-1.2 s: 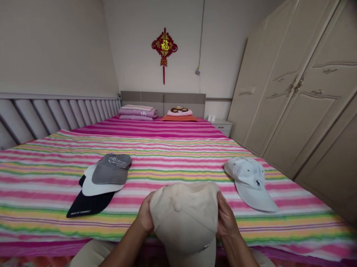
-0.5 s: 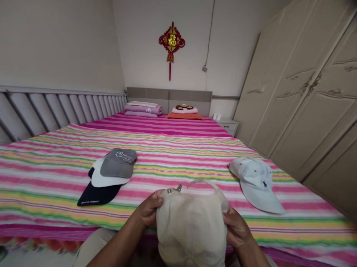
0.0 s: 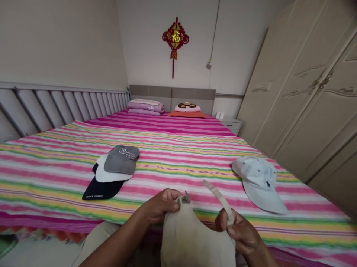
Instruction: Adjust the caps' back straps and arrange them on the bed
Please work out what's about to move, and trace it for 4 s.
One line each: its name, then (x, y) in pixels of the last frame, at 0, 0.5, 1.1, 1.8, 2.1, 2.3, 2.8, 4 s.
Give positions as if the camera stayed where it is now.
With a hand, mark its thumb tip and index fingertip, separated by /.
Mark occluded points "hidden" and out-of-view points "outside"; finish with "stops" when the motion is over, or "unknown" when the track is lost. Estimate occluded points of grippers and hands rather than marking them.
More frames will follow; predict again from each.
beige baseball cap: (195, 239) (198, 244) (198, 248) (196, 248) (198, 249) (198, 250) stops
left hand: (178, 207)/(184, 205) (186, 208)/(191, 204) (189, 207)/(193, 207) (189, 207)/(193, 203) (191, 208)/(195, 203) (193, 210)/(197, 203) (195, 212)/(191, 209) (196, 220)/(194, 209)
right hand: (230, 230)/(222, 227) (231, 209)/(222, 213) (211, 204)/(208, 209) (204, 208)/(208, 218) (202, 209)/(208, 218) (201, 209)/(204, 216) (203, 213)/(208, 218) (203, 209)/(209, 217)

